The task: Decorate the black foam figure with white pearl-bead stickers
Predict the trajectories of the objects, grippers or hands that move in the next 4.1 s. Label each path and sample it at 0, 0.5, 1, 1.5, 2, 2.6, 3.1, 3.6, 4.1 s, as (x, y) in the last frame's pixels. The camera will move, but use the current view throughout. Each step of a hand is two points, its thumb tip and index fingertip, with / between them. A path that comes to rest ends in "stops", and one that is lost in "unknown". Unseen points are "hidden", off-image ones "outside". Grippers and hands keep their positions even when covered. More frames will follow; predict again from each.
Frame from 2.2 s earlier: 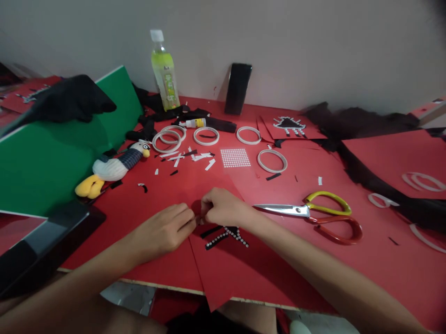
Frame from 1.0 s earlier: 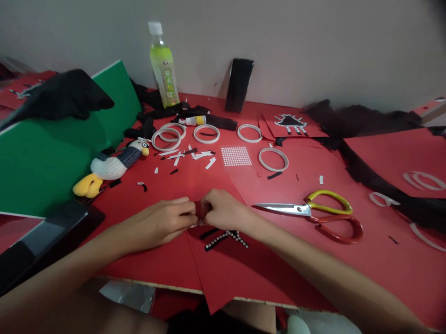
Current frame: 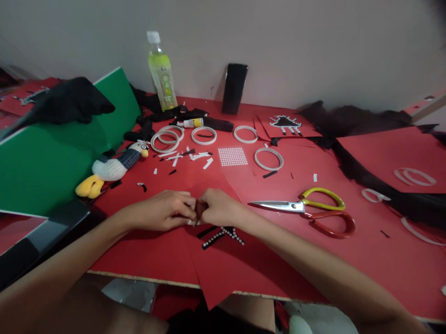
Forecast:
pearl-trimmed black foam figure on red card: (224, 230) (224, 230) (224, 221) (221, 203) stops
short strip of pearl beads: hidden hidden (195, 225) (215, 226) (215, 227) (213, 225) (214, 229) (213, 223) (212, 221)
left hand: (194, 218)/(192, 231) (186, 245)/(186, 258) (189, 221)/(203, 216) (203, 226)/(217, 221) (199, 228)/(211, 228) (199, 226)/(209, 226) (198, 236)/(212, 232) (198, 226)/(211, 223) (197, 228)/(208, 221)
right hand: (205, 219)/(201, 222) (201, 222)/(199, 222) (205, 206)/(200, 207) (219, 219)/(222, 227) (214, 223)/(219, 230) (219, 222)/(218, 228) (217, 229)/(220, 233) (216, 218)/(215, 227) (215, 216)/(216, 227)

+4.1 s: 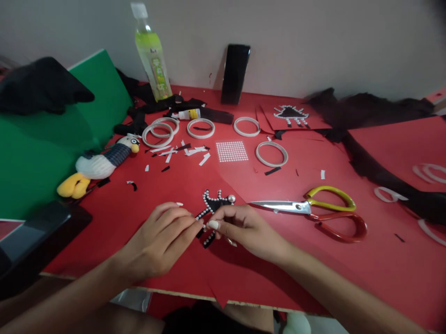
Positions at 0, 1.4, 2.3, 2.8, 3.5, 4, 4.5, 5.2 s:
pearl-trimmed black foam figure on red card: (215, 205) (215, 205) (216, 221) (218, 223) (213, 226) stops
left hand: (188, 234)/(201, 225) (184, 233)/(203, 223) (198, 230)/(209, 232) (196, 231)/(207, 230) (193, 229)/(204, 228) stops
right hand: (208, 222)/(210, 232) (212, 215)/(214, 226) (224, 228)/(218, 215) (233, 227)/(214, 219) (225, 233)/(208, 220) stops

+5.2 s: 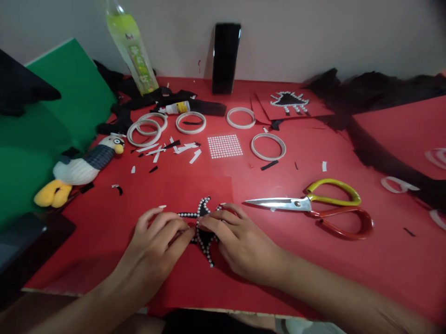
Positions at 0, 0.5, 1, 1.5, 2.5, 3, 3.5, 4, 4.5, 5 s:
short strip of pearl beads: hidden hidden hidden hidden hidden (201, 243) (200, 236) (201, 237) (197, 234) hidden
left hand: (178, 234)/(195, 233) (177, 235)/(194, 234) (179, 231)/(190, 226) (184, 235)/(195, 232) (180, 235)/(198, 236) (189, 239)/(196, 241) (192, 237)/(202, 232) (190, 239)/(198, 241) (187, 238)/(195, 239) (186, 236)/(197, 231)
right hand: (219, 235)/(198, 225) (220, 236)/(197, 225) (219, 235)/(196, 227) (222, 235)/(199, 226) (221, 237)/(199, 226) (215, 245)/(202, 230) (215, 234)/(205, 217) (215, 235)/(207, 216) (219, 232)/(203, 226) (219, 229)/(203, 216)

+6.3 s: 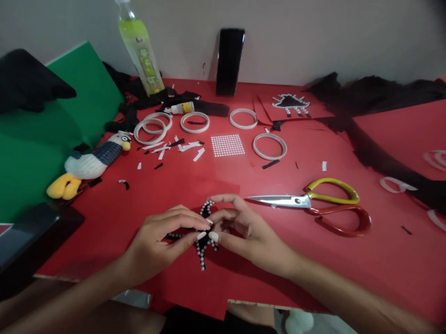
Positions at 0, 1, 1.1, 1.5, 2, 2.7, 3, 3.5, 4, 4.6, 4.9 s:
pearl-trimmed black foam figure on red card: (206, 234) (206, 234) (206, 234) (206, 234) (206, 234) (206, 234) (206, 234) (197, 239) (196, 238) (199, 235) (199, 234)
short strip of pearl beads: (208, 232) (204, 232) (204, 235) (205, 233) (205, 234) (206, 238) (202, 237) (183, 231) hidden hidden hidden
left hand: (199, 233)/(207, 231) (197, 233)/(201, 235) (196, 234)/(200, 235) (195, 233)/(200, 236) (194, 232)/(200, 237) (195, 236)/(203, 241) (194, 235)/(198, 236) (177, 227)/(180, 233) (176, 229)/(180, 235) (177, 233)/(181, 236) (176, 236)/(178, 238)
right hand: (215, 236)/(212, 204) (217, 236)/(204, 219) (216, 237)/(202, 223) (214, 230)/(210, 211) (215, 229)/(210, 210) (214, 235)/(208, 213) (214, 236)/(205, 218) (210, 242)/(199, 234) (205, 244)/(191, 230) (205, 247)/(188, 235) (205, 246)/(188, 235)

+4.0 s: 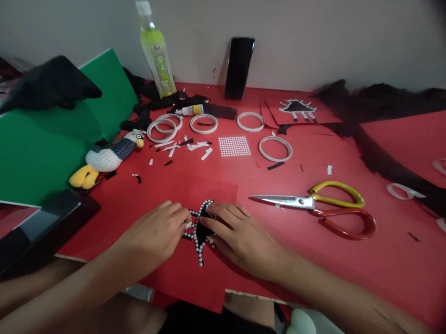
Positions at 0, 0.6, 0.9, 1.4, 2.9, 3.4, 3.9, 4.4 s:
pearl-trimmed black foam figure on red card: (203, 230) (205, 228) (205, 227) (205, 227) hidden hidden (208, 190) (210, 192)
short strip of pearl beads: hidden hidden hidden (190, 225) hidden hidden hidden (203, 193)
left hand: (184, 221)/(187, 227) (185, 224)/(188, 229) (183, 228)/(185, 230) (181, 225)/(186, 212) (180, 216)/(190, 211) (195, 196)/(202, 186) (195, 193)/(199, 190) (193, 189)/(198, 188)

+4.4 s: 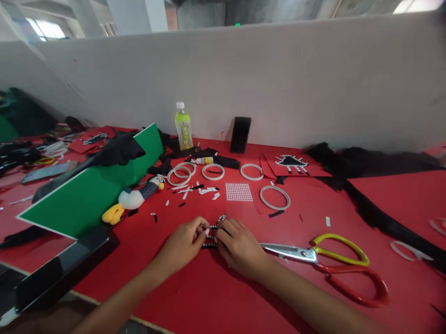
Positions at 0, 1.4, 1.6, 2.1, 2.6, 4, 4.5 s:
sheet of white pearl stickers: (238, 192) (238, 192) (238, 192) (241, 192) (248, 165) (237, 183) (231, 160)
left hand: (203, 232)/(207, 230) (213, 227)/(215, 203) (245, 210)/(247, 192) (249, 202)/(254, 200) (249, 173)/(258, 173) (242, 196)/(236, 180) (225, 159)/(228, 158)
right hand: (218, 238)/(215, 240) (236, 218)/(232, 212) (259, 198)/(259, 192) (255, 204)/(258, 196) (258, 176)/(254, 181) (253, 161)/(253, 163) (256, 155)/(254, 156)

